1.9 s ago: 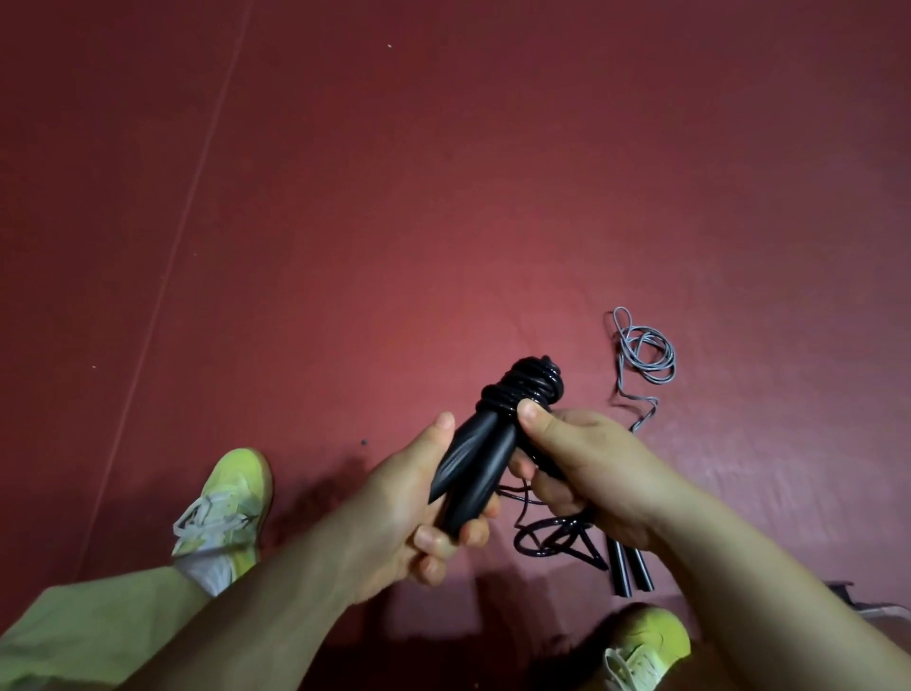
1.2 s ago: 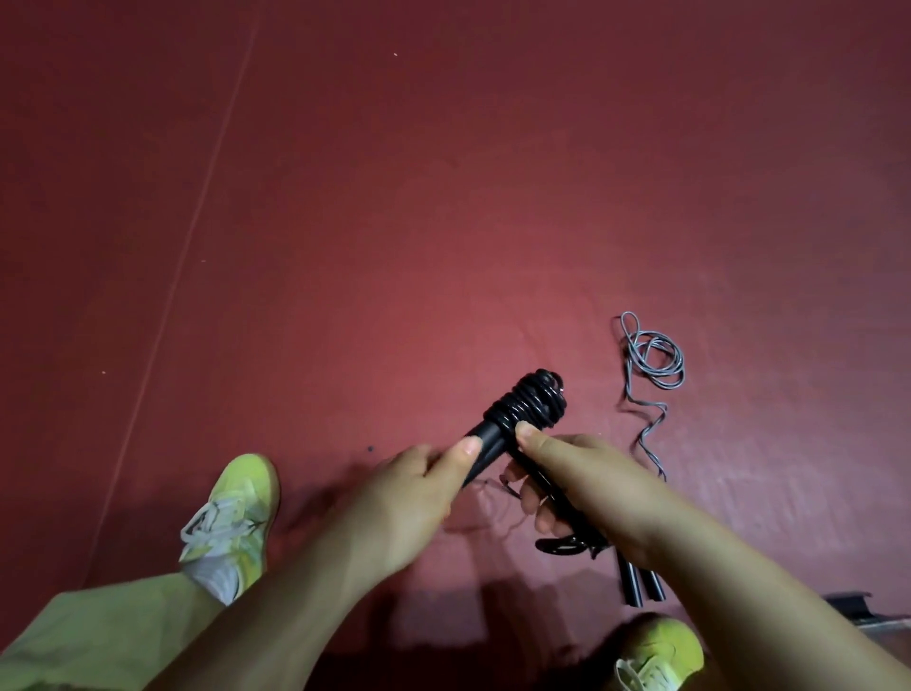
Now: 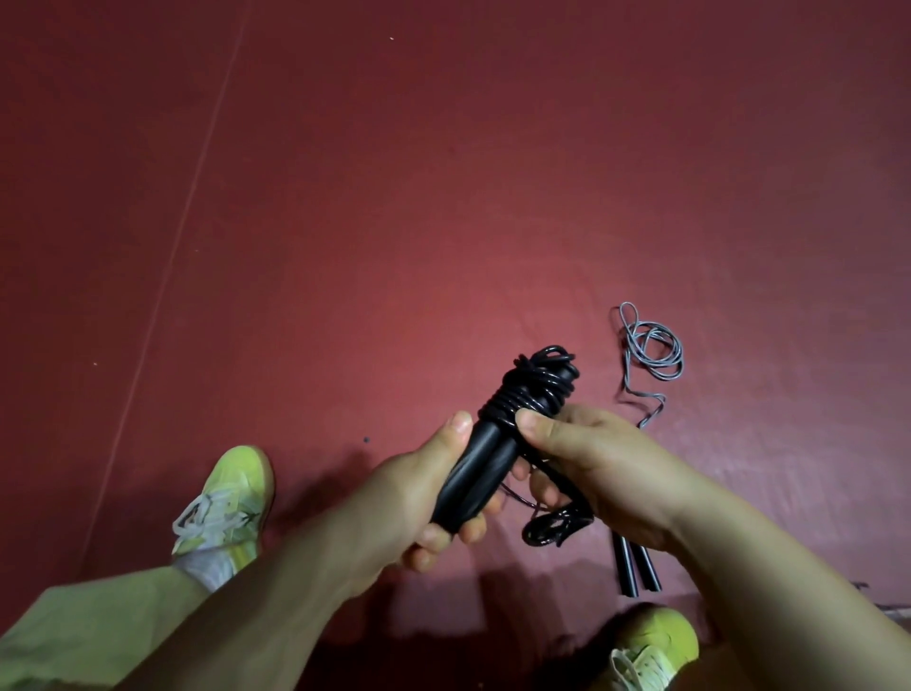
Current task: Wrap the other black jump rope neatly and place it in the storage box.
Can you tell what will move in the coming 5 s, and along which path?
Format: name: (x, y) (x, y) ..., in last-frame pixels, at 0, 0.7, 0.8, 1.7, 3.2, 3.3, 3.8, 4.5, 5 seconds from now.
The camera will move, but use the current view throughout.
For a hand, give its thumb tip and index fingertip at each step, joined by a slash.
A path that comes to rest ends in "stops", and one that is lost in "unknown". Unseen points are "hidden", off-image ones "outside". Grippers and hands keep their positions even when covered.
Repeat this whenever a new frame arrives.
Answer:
black jump rope: (510, 416) (509, 408) (510, 406) (390, 372) (525, 421) (515, 432) (503, 432) hidden hidden
left hand: (470, 411)/(509, 498) (472, 402)/(457, 492) (473, 414)/(461, 469) (411, 379)/(411, 394) (495, 415)/(541, 503) (478, 411)/(565, 535) (471, 406)/(519, 507) unknown
right hand: (494, 424)/(508, 455) (501, 412)/(505, 463) (502, 414)/(504, 464) (569, 376)/(567, 433) (531, 400)/(532, 449) (525, 409)/(491, 439) (522, 402)/(522, 498) unknown

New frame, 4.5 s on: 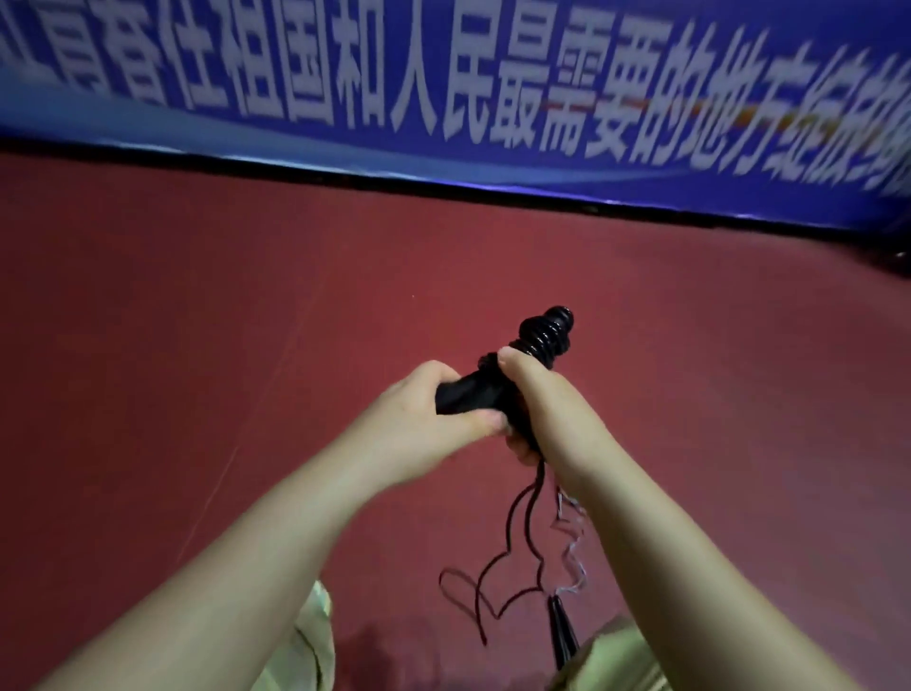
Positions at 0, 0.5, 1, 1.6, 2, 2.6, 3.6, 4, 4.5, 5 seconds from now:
black jump rope: (501, 373) outside outside outside hidden outside hidden (700, 48) (624, 108) (666, 139)
left hand: (508, 412)/(469, 398) outside/(732, 71) outside outside unknown
right hand: (492, 350)/(496, 411) outside/(573, 36) outside/(630, 34) outside outside outside/(705, 80) unknown

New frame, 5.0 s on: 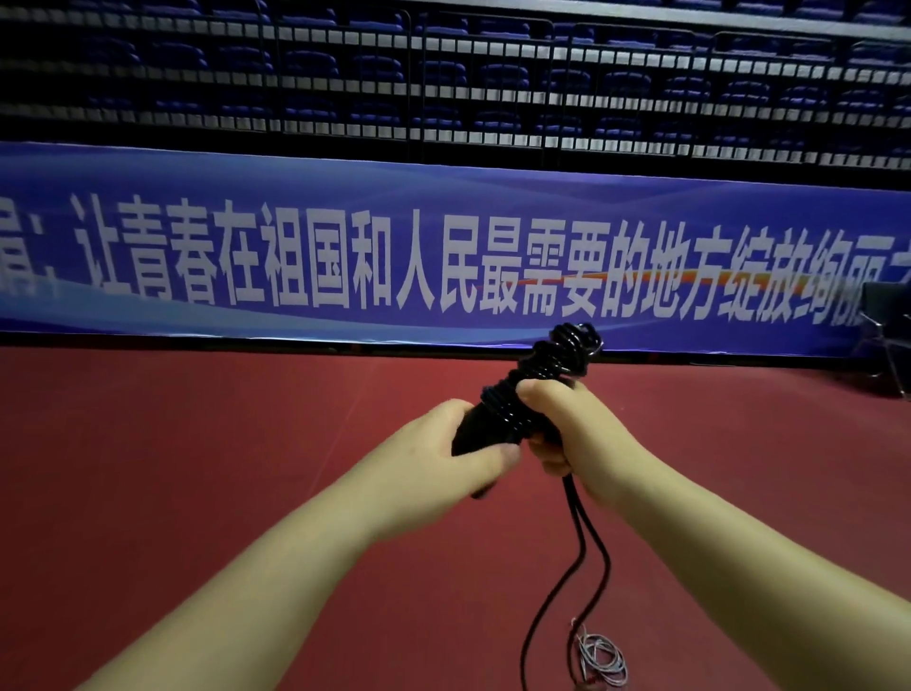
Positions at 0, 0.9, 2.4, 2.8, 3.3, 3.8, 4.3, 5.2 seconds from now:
black jump rope: (512, 399) (485, 426) (541, 439) (521, 449) (499, 441) (498, 428) (460, 444) (465, 480)
left hand: (524, 442)/(498, 425) (445, 385)/(526, 482) (532, 466)/(594, 558) (482, 416)/(540, 538) (491, 433)/(488, 509) (495, 450)/(463, 475) (468, 487)/(440, 487) (425, 449)/(483, 553)
right hand: (513, 395)/(526, 410) (492, 414)/(517, 465) (574, 439)/(546, 456) (543, 425)/(556, 472) (517, 410)/(524, 475) (506, 407)/(522, 457) (464, 400)/(487, 469) (478, 440)/(484, 509)

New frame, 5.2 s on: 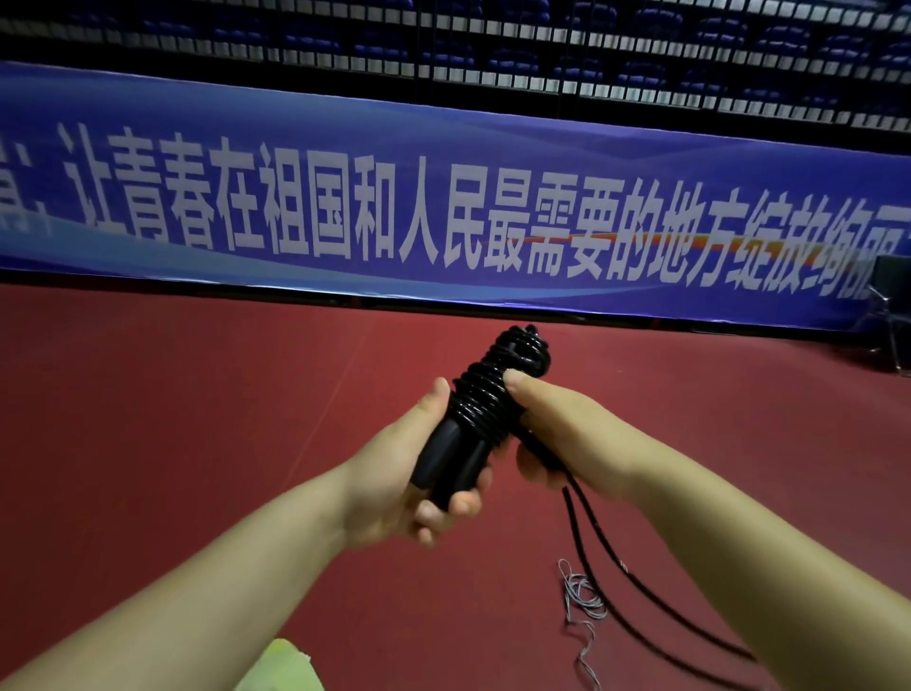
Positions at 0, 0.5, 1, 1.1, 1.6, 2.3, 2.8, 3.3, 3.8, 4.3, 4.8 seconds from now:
black jump rope: (481, 407) (476, 402) (500, 407) (507, 418) (546, 439) (523, 433) (518, 433) (521, 518) (506, 492) (510, 497) (505, 541)
left hand: (442, 374)/(495, 478) (460, 382)/(461, 469) (506, 439)/(453, 428) (531, 460)/(479, 461) (510, 400)/(562, 519) (527, 439)/(483, 492) (528, 460)/(469, 451) (521, 476)/(584, 546) (536, 479)/(526, 515) (523, 469)/(550, 511) (540, 476)/(573, 513)
right hand: (496, 369)/(497, 438) (493, 381)/(516, 447) (520, 389)/(528, 427) (525, 406)/(538, 433) (558, 406)/(553, 432) (532, 411)/(544, 469) (526, 405)/(545, 450) (561, 512)/(540, 493) (521, 459)/(561, 508) (524, 473)/(546, 490) (527, 505)/(525, 514)

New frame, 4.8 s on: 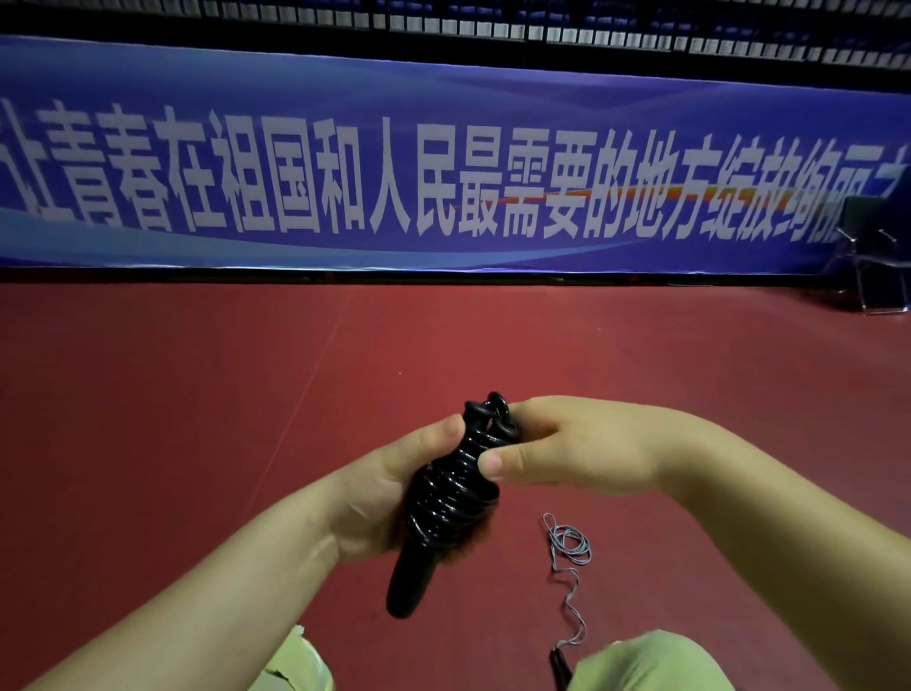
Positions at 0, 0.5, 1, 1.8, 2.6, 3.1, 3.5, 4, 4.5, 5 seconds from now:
black jump rope: (448, 499) (430, 463) (410, 443) (459, 462) (447, 469) (439, 451) (431, 454) (461, 480) (456, 482) (468, 486)
left hand: (472, 428)/(520, 465) (453, 393)/(474, 462) (415, 374)/(448, 435) (481, 424)/(477, 445) (476, 432)/(470, 361) (483, 456)/(490, 377) (468, 469)/(488, 388) (497, 487)/(476, 426) (485, 490)/(480, 426) (500, 495)/(489, 439)
right hand: (474, 461)/(471, 470) (540, 439)/(530, 439) (541, 367)/(515, 383) (508, 373)/(503, 348) (487, 393)/(494, 399) (469, 392)/(482, 396) (455, 403)/(452, 401) (477, 405)/(494, 432) (487, 433)/(462, 428) (503, 400)/(504, 434)

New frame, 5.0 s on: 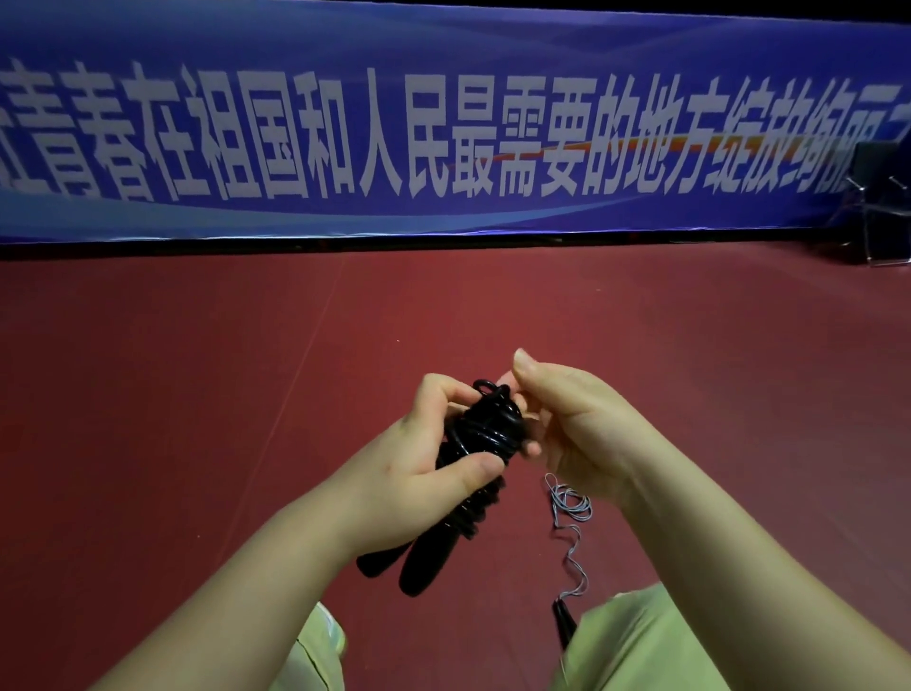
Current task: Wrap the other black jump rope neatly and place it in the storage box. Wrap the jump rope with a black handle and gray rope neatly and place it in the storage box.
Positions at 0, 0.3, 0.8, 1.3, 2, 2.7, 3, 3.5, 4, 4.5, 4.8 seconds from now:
black jump rope: (467, 453) (489, 466) (510, 495) (637, 484) outside outside outside outside outside hidden hidden
gray jump rope with black handles: (572, 530) (572, 530) (572, 530) (572, 530) (572, 530) (572, 530) (572, 530) (564, 625) (539, 607) (494, 501) (473, 494)
left hand: (502, 463)/(488, 404) (534, 468)/(504, 358) (552, 462)/(559, 465) (651, 433)/(656, 433) (775, 667)/(732, 650) (716, 653)/(694, 644) (674, 592)/(660, 585) (552, 581)/(542, 587) (516, 562)/(513, 575) (503, 489)/(503, 503) (481, 481)/(485, 496)
right hand: (503, 361)/(504, 397) (507, 399)/(530, 411) (541, 402)/(570, 420) (654, 444)/(635, 449) outside outside (684, 619)/(698, 615) (560, 603)/(570, 626) (533, 588)/(537, 594) (512, 446)/(509, 468) (499, 432)/(498, 457)

